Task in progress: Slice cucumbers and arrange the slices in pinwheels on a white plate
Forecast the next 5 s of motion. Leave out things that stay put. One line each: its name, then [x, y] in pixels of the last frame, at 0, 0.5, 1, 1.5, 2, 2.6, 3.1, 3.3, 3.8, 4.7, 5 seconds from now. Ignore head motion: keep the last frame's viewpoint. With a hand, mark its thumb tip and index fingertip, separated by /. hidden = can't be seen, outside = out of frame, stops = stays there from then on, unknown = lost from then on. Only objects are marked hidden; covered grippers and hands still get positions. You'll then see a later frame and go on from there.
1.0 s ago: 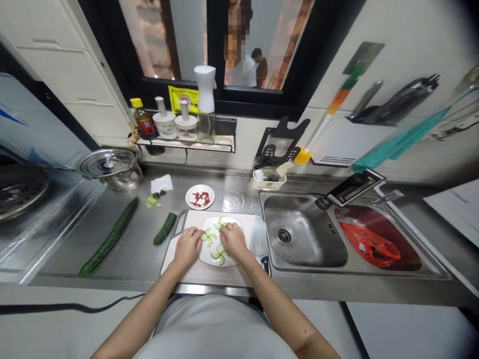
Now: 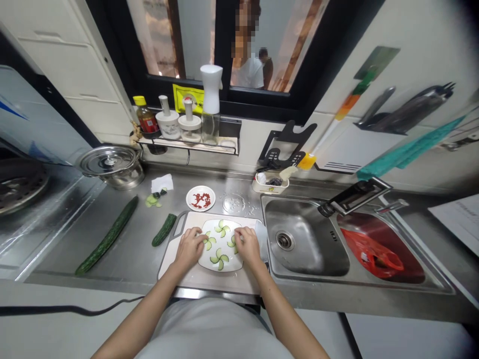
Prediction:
small red chili piece: hidden hidden hidden hidden hidden [193, 199] [218, 207] [222, 211] [222, 214] [222, 224] [222, 225]
left hand: [200, 241]/[207, 238] [190, 206]/[192, 203] [196, 204]/[193, 204] [191, 202]/[193, 200] [195, 200]/[194, 200] [194, 198]/[192, 201] [216, 207]/[217, 209] [219, 209]/[220, 210] [220, 214]/[221, 213] [220, 225]/[220, 223] [221, 226]/[221, 224]
right hand: [238, 233]/[234, 232] [234, 243]/[231, 243] [237, 239]/[233, 239] [239, 242]/[235, 241] [240, 243]/[235, 242] [234, 233]/[230, 232] [229, 214]/[226, 213] [225, 213]/[223, 212] [225, 214]/[223, 216] [226, 228]/[224, 229] [225, 228]/[224, 229]

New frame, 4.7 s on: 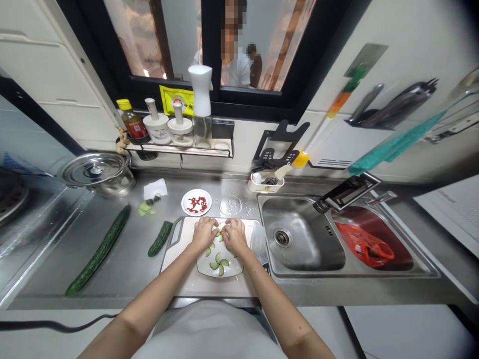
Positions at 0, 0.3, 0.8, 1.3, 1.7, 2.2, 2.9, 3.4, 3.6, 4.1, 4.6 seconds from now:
left hand: [218, 229]/[218, 227] [219, 229]/[218, 228] [218, 230]/[218, 228] [218, 230]/[218, 228] [219, 230]/[217, 228] [214, 228]/[215, 227] [183, 206]/[183, 204] [197, 203]/[198, 201] [196, 203]/[196, 202] [199, 204]/[199, 204] [194, 203]/[195, 204]
right hand: [224, 231]/[222, 232] [223, 231]/[222, 233] [223, 231]/[223, 232] [223, 230]/[223, 230] [222, 230]/[223, 230] [229, 229]/[227, 229] [239, 242]/[237, 244] stops

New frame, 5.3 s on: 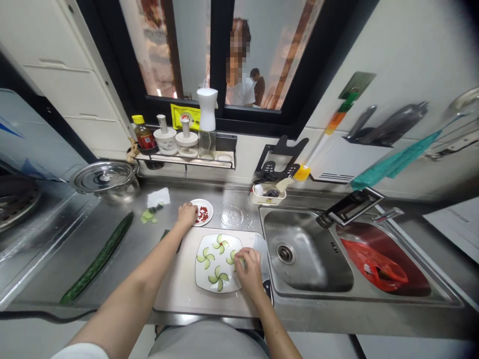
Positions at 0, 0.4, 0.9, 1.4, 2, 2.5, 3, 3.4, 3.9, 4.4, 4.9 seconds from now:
small red chili piece: hidden [199, 213] [194, 212] [207, 218] [222, 233] [231, 247] [234, 259] stops
left hand: [197, 213]/[197, 214] [200, 211]/[199, 213] [198, 209]/[195, 212] [209, 217]/[209, 216] [221, 233]/[223, 228] [221, 240]/[222, 237] [225, 254]/[227, 251] [228, 257]/[231, 255] stops
right hand: [238, 257]/[236, 259] [238, 257]/[236, 259] [234, 257]/[232, 260] [232, 244]/[230, 246] [225, 237]/[223, 238] [235, 245]/[233, 248] [235, 256]/[235, 258] [236, 258]/[235, 261] [237, 258]/[235, 259] [236, 257]/[235, 257] [239, 255]/[237, 255]

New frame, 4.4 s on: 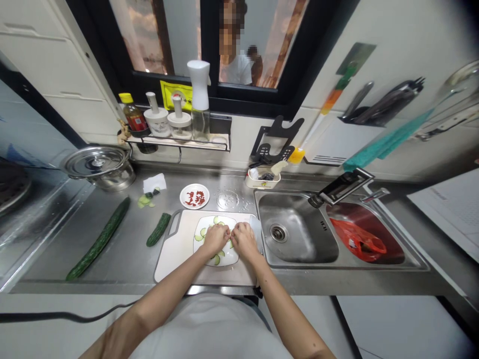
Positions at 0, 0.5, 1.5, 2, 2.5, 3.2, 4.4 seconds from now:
left hand: [228, 234]/[228, 235] [226, 233]/[227, 233] [199, 209]/[198, 208] [193, 204]/[193, 204] [192, 203]/[194, 202] [194, 202]/[194, 200] [199, 203]/[197, 201]

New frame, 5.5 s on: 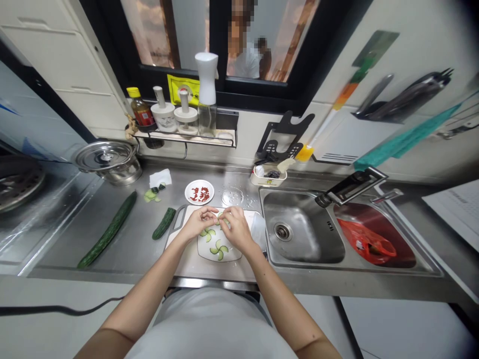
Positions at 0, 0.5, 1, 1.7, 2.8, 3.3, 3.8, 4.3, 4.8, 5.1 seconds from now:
small red chili piece: [218, 216] [221, 230] [219, 244] [219, 247] stops
left hand: [219, 219]/[218, 212] [217, 226]/[215, 221] [215, 243]/[219, 239] [215, 245]/[219, 244] [216, 246]/[219, 242] [216, 244]/[219, 241] [193, 201]/[193, 200] [194, 197]/[194, 197] stops
right hand: [221, 219]/[218, 220] [225, 231]/[222, 232] [223, 245]/[221, 246] [222, 247]/[220, 249] [223, 245]/[221, 248] [223, 244]/[222, 245] [228, 243]/[226, 245] [231, 243]/[228, 244] stops

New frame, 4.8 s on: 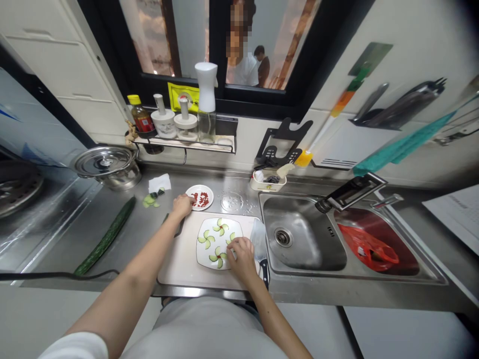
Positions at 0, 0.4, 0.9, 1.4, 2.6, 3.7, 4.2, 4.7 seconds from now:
small red chili piece: hidden hidden hidden [196, 202] [205, 210] [209, 228] [206, 236] [206, 237]
left hand: [194, 203]/[195, 203] [196, 201]/[194, 204] [193, 204]/[193, 204] [197, 204]/[196, 205] [208, 210]/[206, 216] [209, 224]/[206, 226] [203, 234]/[203, 232] [202, 236]/[203, 235]
right hand: [231, 249]/[228, 250] [231, 248]/[228, 250] [231, 249]/[228, 251] [230, 249]/[228, 251] [222, 228]/[218, 228] [212, 229]/[211, 231] [209, 236]/[209, 238] [209, 236]/[209, 237]

